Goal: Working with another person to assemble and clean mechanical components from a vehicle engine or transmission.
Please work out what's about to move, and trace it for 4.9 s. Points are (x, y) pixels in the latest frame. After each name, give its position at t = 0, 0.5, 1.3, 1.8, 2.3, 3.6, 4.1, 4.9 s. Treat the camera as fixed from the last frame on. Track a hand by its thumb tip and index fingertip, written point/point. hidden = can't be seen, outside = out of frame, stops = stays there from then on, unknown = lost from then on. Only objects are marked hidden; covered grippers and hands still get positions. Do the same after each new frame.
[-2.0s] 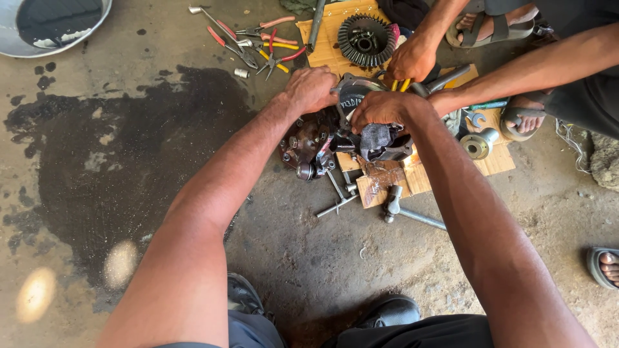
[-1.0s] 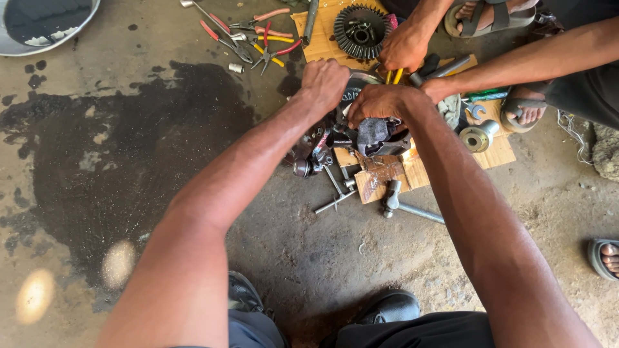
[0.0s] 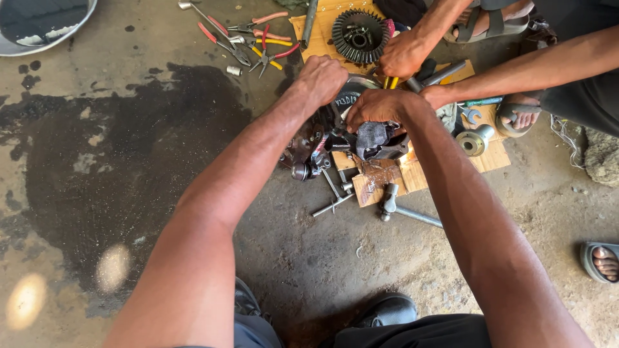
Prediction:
left hand: (328, 79)/(326, 82) (323, 70)/(313, 75) (341, 77)/(338, 65) (344, 72)/(344, 69) (342, 76)/(345, 72) (333, 79)/(347, 77) (335, 79)/(347, 78) (343, 75)/(350, 74)
right hand: (351, 132)/(348, 129) (350, 133)/(348, 129) (346, 130)/(346, 129) (341, 130)/(342, 132) (339, 132)/(340, 134) stops

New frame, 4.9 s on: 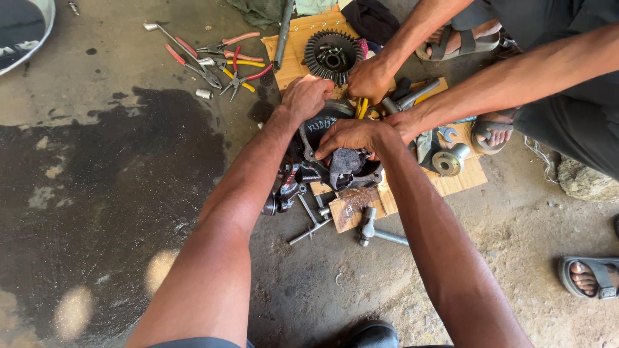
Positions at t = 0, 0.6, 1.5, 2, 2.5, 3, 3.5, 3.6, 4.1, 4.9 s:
dark metal gear housing: (339, 145) (338, 143) (339, 144) (342, 141) (341, 140) (344, 137) (348, 135) (348, 137) (346, 136) (360, 154)
grey cleaning rag: (344, 164) (344, 164) (344, 165) (346, 160) (346, 160) (349, 156) (356, 111) (357, 107) (342, 107) (340, 120)
left hand: (322, 93)/(329, 92) (323, 94)/(323, 95) (317, 105)/(325, 95) (288, 84)/(282, 56) (314, 108)/(313, 100) (315, 99)/(310, 95) (321, 107)/(311, 100) (321, 108)/(311, 100) (320, 103)/(309, 101) (341, 123)/(334, 110)
right hand: (317, 158)/(320, 158) (317, 158)/(320, 157) (318, 158)/(319, 157) (318, 155)/(321, 155) (321, 153)/(325, 156) (324, 148)/(325, 150) (346, 84)/(341, 86) (350, 76)/(347, 78) (342, 73)/(337, 79) (363, 131)/(363, 141)

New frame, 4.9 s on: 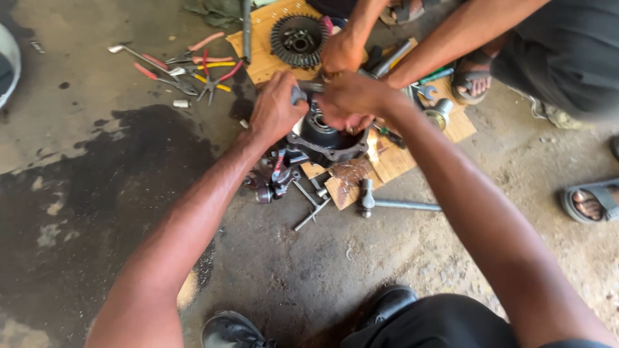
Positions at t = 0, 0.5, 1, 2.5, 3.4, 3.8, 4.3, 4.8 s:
dark metal gear housing: (324, 123) (312, 124) (309, 112) (307, 120) (300, 121) (310, 119) (312, 117) (311, 133)
green-handled screwdriver: (389, 134) (379, 141) (403, 149) hidden hidden hidden hidden hidden
left hand: (300, 97)/(290, 86) (322, 134)/(317, 135) (327, 138)/(325, 133) (316, 138)/(317, 136) (317, 146)/(315, 145) (324, 154)/(321, 146) (324, 160)/(321, 151) (323, 177)/(315, 169)
right hand: (321, 100)/(325, 110) (387, 159)/(385, 127) (400, 155)/(404, 154) (390, 163)/(390, 159) (385, 160)/(382, 155) (388, 168)/(384, 163) (394, 171)/(388, 162) (395, 165)/(391, 156)

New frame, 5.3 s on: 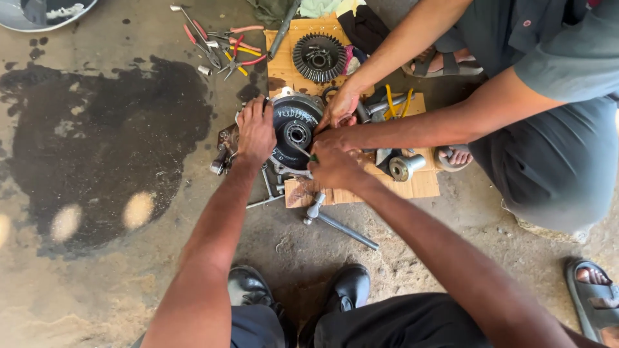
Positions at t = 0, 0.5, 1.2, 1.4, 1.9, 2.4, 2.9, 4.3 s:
green-handled screwdriver: (312, 158) (304, 167) (302, 164) (299, 163) (303, 161) (301, 164) (307, 158) (325, 119)
left hand: (271, 128)/(270, 103) (272, 124)/(270, 102) (282, 89)/(283, 80) (303, 89)/(302, 89) (283, 72)/(278, 68) (273, 122)/(268, 95) (280, 121)/(271, 96) (283, 120)/(276, 101)
right hand: (311, 169)/(316, 165) (299, 174)/(307, 164) (298, 171)/(302, 163) (298, 168)/(302, 161) (299, 167)/(302, 161) (296, 170)/(300, 164) (301, 163)/(303, 161) (311, 122)/(312, 121)

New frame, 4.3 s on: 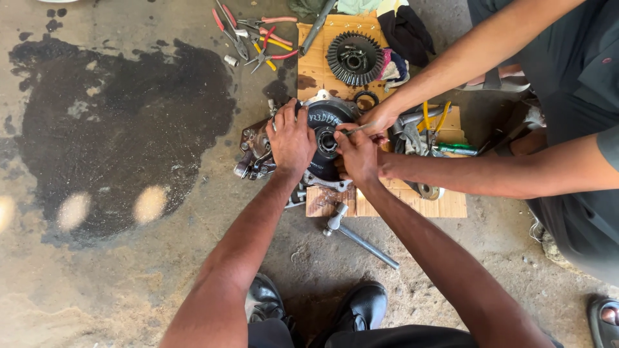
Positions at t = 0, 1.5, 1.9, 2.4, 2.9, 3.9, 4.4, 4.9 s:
green-handled screwdriver: (352, 132) (334, 185) (360, 179) (351, 149) (364, 161) (362, 172) (355, 180) (347, 171)
left hand: (308, 129)/(303, 108) (302, 133)/(299, 110) (302, 133)/(301, 114) (305, 129)/(303, 111) (308, 129)/(304, 111) (309, 128)/(306, 110) (309, 127)/(305, 111) (294, 120)/(296, 104)
right hand: (337, 135)/(338, 132) (332, 189)/(330, 180) (331, 190)/(324, 179) (312, 185)/(333, 176) (316, 184)/(337, 182) (324, 179)/(329, 177) (324, 181)/(332, 184) (321, 172)/(322, 177)

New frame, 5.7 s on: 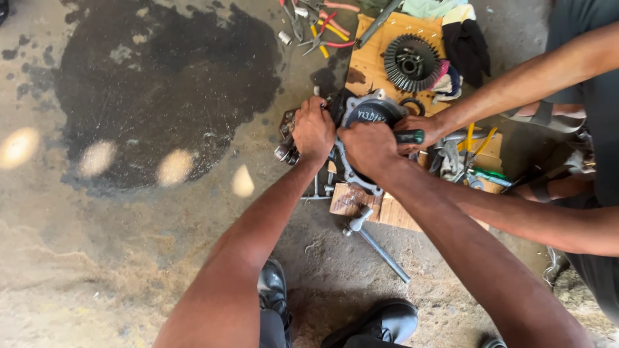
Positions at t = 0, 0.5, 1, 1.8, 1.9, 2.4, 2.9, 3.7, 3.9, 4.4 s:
green-handled screwdriver: (392, 137) (396, 114) (397, 95) (394, 133) (395, 128) (370, 132) (366, 119) (389, 83) (378, 100) (368, 105)
left hand: (323, 110)/(323, 103) (326, 111)/(323, 99) (333, 108)/(336, 96) stops
right hand: (356, 145)/(346, 138) (374, 115)/(367, 114) (357, 119)/(357, 110) (361, 134)/(353, 124) (364, 127)/(356, 119) (365, 131)/(358, 122) (343, 111)/(355, 108) (368, 53)/(375, 52) (348, 95)/(361, 96) (349, 101)/(357, 102)

